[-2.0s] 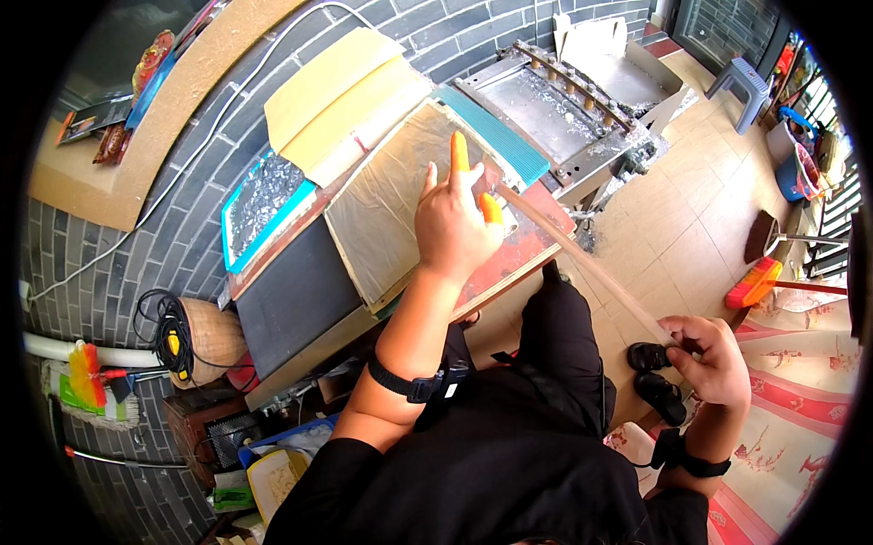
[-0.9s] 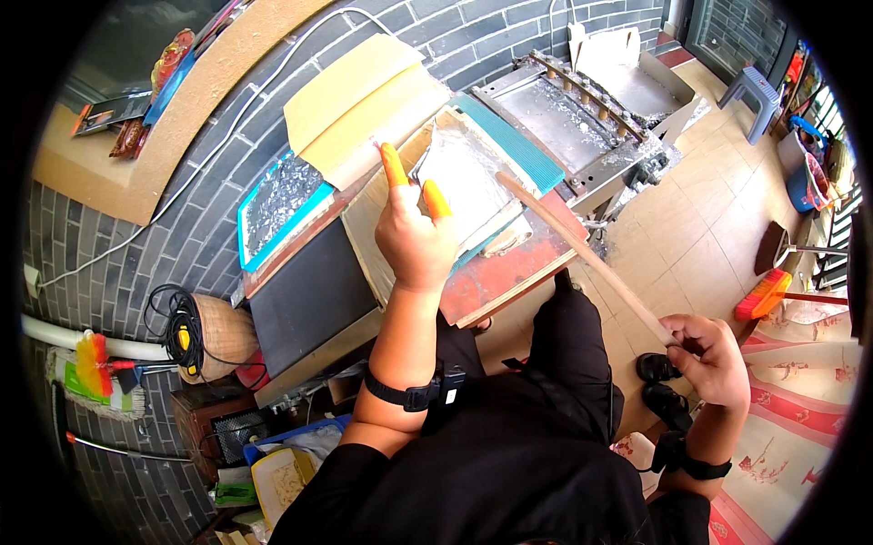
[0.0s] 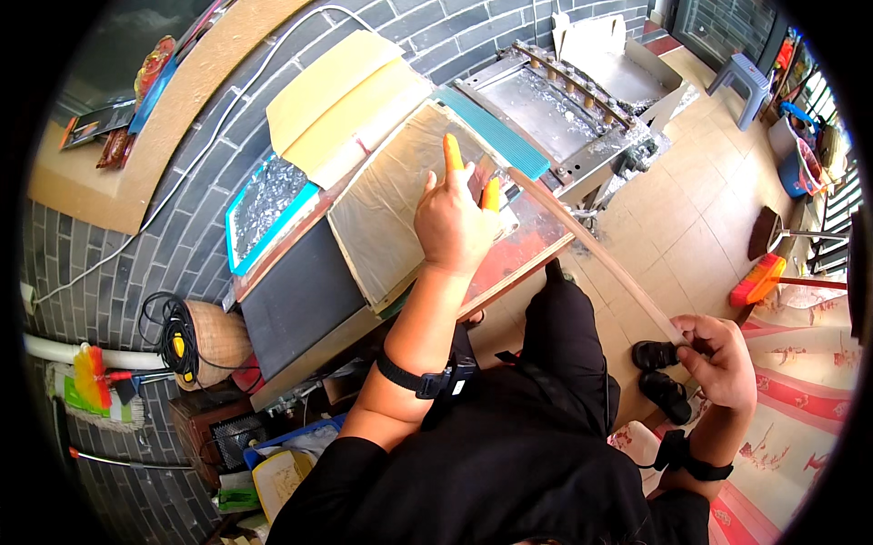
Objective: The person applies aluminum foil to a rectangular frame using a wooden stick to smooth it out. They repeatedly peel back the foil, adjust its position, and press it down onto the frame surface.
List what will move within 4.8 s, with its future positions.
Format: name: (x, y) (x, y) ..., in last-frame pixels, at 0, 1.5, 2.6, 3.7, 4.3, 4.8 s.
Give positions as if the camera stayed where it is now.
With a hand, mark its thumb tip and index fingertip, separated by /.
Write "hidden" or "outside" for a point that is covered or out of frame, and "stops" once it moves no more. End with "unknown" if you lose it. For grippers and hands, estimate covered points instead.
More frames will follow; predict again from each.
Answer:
long flat wooden stick: (603, 253) (591, 229) (499, 204) (530, 222) stops
left hand: (495, 181)/(445, 137) (414, 173)/(368, 137) (396, 178)/(347, 146) (354, 123)/(345, 104) (353, 109)/(341, 82) (325, 115)/(328, 103)
right hand: (685, 355)/(679, 329) (669, 331)/(664, 303) (568, 269)/(553, 252) (549, 245)/(537, 227) stops

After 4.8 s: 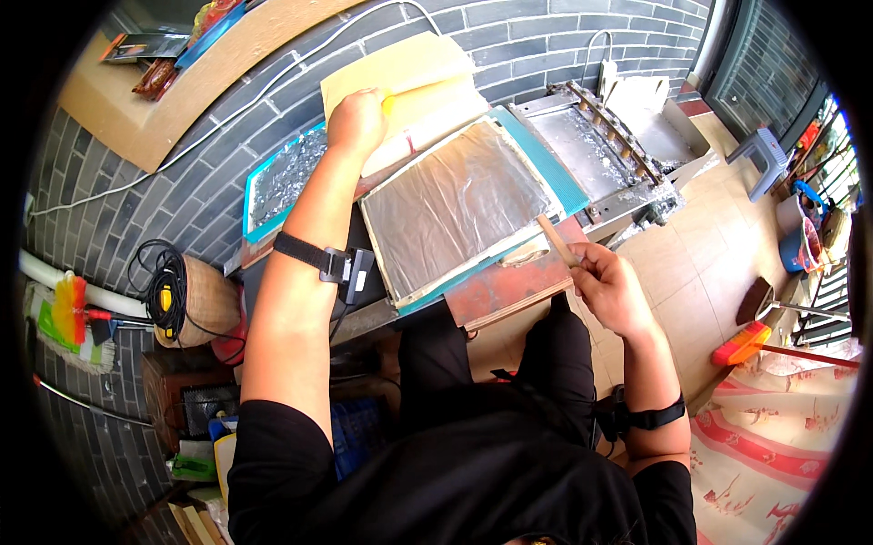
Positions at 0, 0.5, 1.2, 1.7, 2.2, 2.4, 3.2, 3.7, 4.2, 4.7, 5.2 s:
long flat wooden stick: (562, 248) (561, 250) (611, 288) (558, 128) (518, 186) (433, 269) (547, 161) (408, 232) (513, 322) (514, 326) (516, 311)
stack of silver foil sheets: (457, 207) (457, 207) (457, 207) (452, 206) (487, 229) (489, 221) (489, 220) (450, 213) stops
left hand: (380, 104)/(384, 94) (511, 198)/(501, 147) (504, 215)/(485, 167) (382, 241)/(350, 233) (415, 189)/(394, 171) (444, 158)/(427, 138) (410, 190)/(405, 178) (364, 246)/(346, 236) (370, 251)/(351, 234) (380, 267)/(365, 234) (402, 262)/(389, 225)
right hand: (575, 270)/(563, 254) (575, 273)/(568, 257) (676, 371)/(671, 349) (599, 220)/(597, 210) (572, 281)/(574, 282) (512, 352)/(511, 343) (576, 242)/(575, 254) (463, 306)/(462, 309) (599, 397)/(586, 370) (597, 403)/(587, 378) (604, 399)/(590, 370)

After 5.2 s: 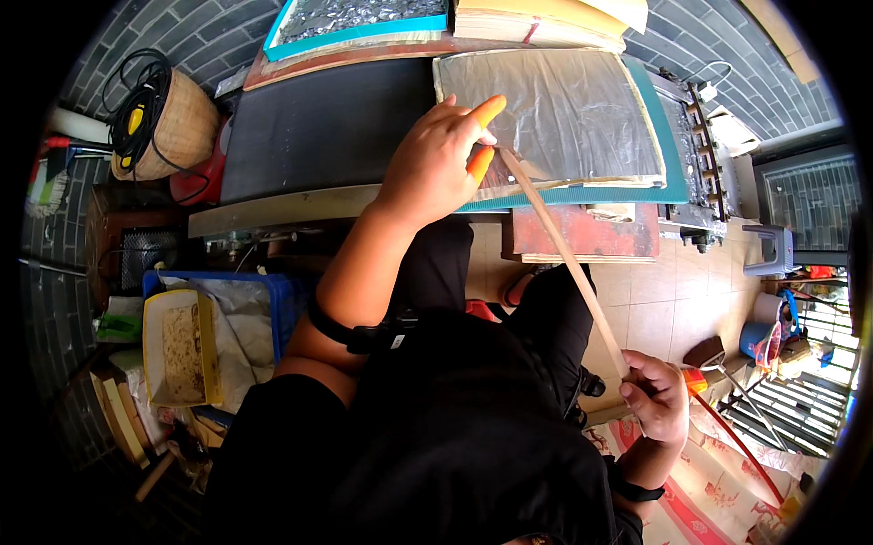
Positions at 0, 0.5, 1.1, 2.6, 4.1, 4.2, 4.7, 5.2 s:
long flat wooden stick: (573, 263) (576, 285) (614, 292) (652, 288) (648, 287) stops
left hand: (483, 150)/(501, 102) (485, 126)/(482, 76) (476, 147)/(487, 93) (634, 165)/(648, 116) (627, 155)/(636, 113) (627, 152)/(636, 125) (622, 154)/(634, 117) (625, 154)/(630, 139)
right hand: (622, 391)/(622, 359) (626, 400)/(628, 373) (650, 412)/(656, 386) (665, 401)/(671, 377) stops

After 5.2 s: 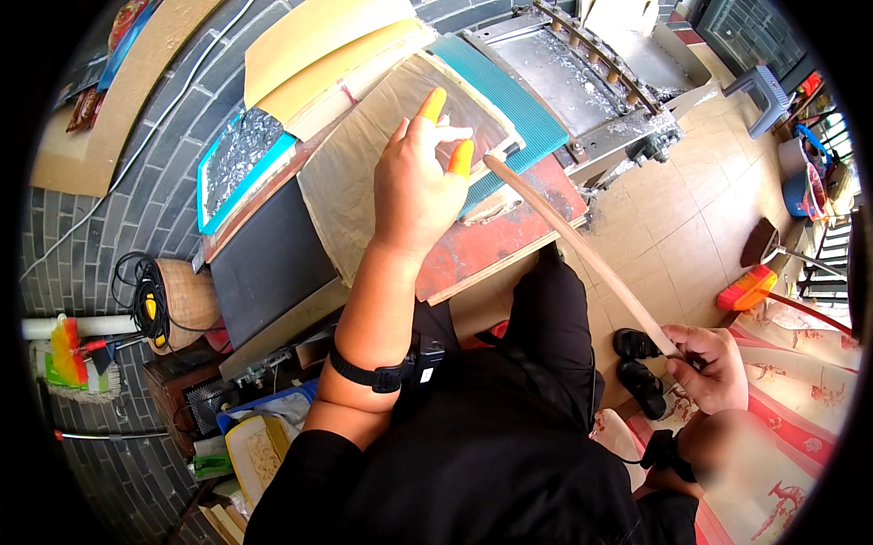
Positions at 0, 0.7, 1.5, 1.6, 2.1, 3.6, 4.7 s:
left hand: (464, 145)/(458, 128) (465, 147)/(440, 99) (395, 96)/(370, 63) (394, 96)/(369, 62) (453, 115)/(435, 70) (482, 149)/(458, 95) (487, 151)/(460, 102)

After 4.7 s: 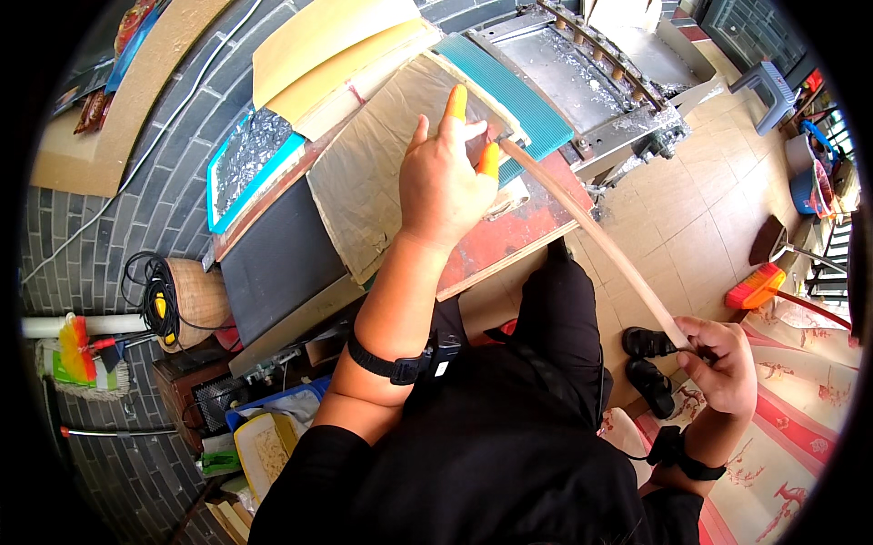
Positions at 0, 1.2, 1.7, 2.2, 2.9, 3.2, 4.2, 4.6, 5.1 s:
long flat wooden stick: (604, 241) (603, 240) (596, 237) (603, 224) (590, 232) (569, 257) (519, 293) (532, 279) (535, 281)
left hand: (493, 148)/(466, 100) (484, 143)/(453, 92) (484, 136)/(454, 88) (406, 107)/(366, 70) (380, 93)/(343, 61) (372, 82)/(341, 52) (372, 80)/(339, 49) (421, 87)/(385, 40) (464, 150)/(442, 69)
right hand: (680, 361)/(679, 327) (681, 359)/(677, 324) (675, 348)/(669, 315) (681, 345)/(679, 311) (674, 351)/(669, 316) (661, 362)/(652, 328) (627, 373)/(608, 343) (629, 365)/(614, 336) (630, 366)/(612, 332)

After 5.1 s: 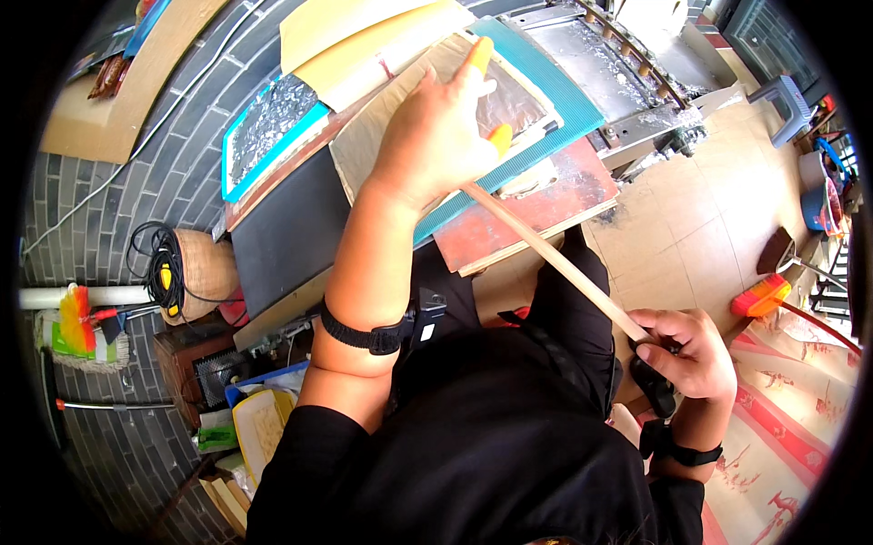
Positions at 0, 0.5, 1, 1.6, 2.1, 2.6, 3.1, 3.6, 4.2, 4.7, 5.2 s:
long flat wooden stick: (559, 262) (572, 271) (574, 268) (598, 189) (578, 173) (571, 165) (574, 168) (571, 166) (571, 165) (516, 181) (591, 169)
yellow paper sheet: (349, 20) (349, 20) (349, 20) (349, 20) (349, 20) (356, 0) outside (423, 128) (421, 128) (403, 167) (384, 213)
left hand: (497, 126)/(481, 46) (496, 134)/(505, 61) (498, 134)/(501, 60) (451, 107)/(421, 49) (505, 139)/(504, 74) (344, 44)/(348, 12) (352, 57)/(355, 26) (442, 180)/(438, 150) (453, 158)/(437, 132) (417, 83)/(424, 79) (300, 128)/(301, 113)
right hand: (648, 353)/(632, 317) (647, 352)/(632, 316) (646, 347)/(630, 310) (664, 296)/(657, 262) (608, 216)/(596, 188) (592, 199)/(579, 179) (596, 206)/(583, 187) (599, 208)/(586, 181) (599, 207)/(584, 179) (612, 278)/(597, 241) (675, 295)/(664, 254)

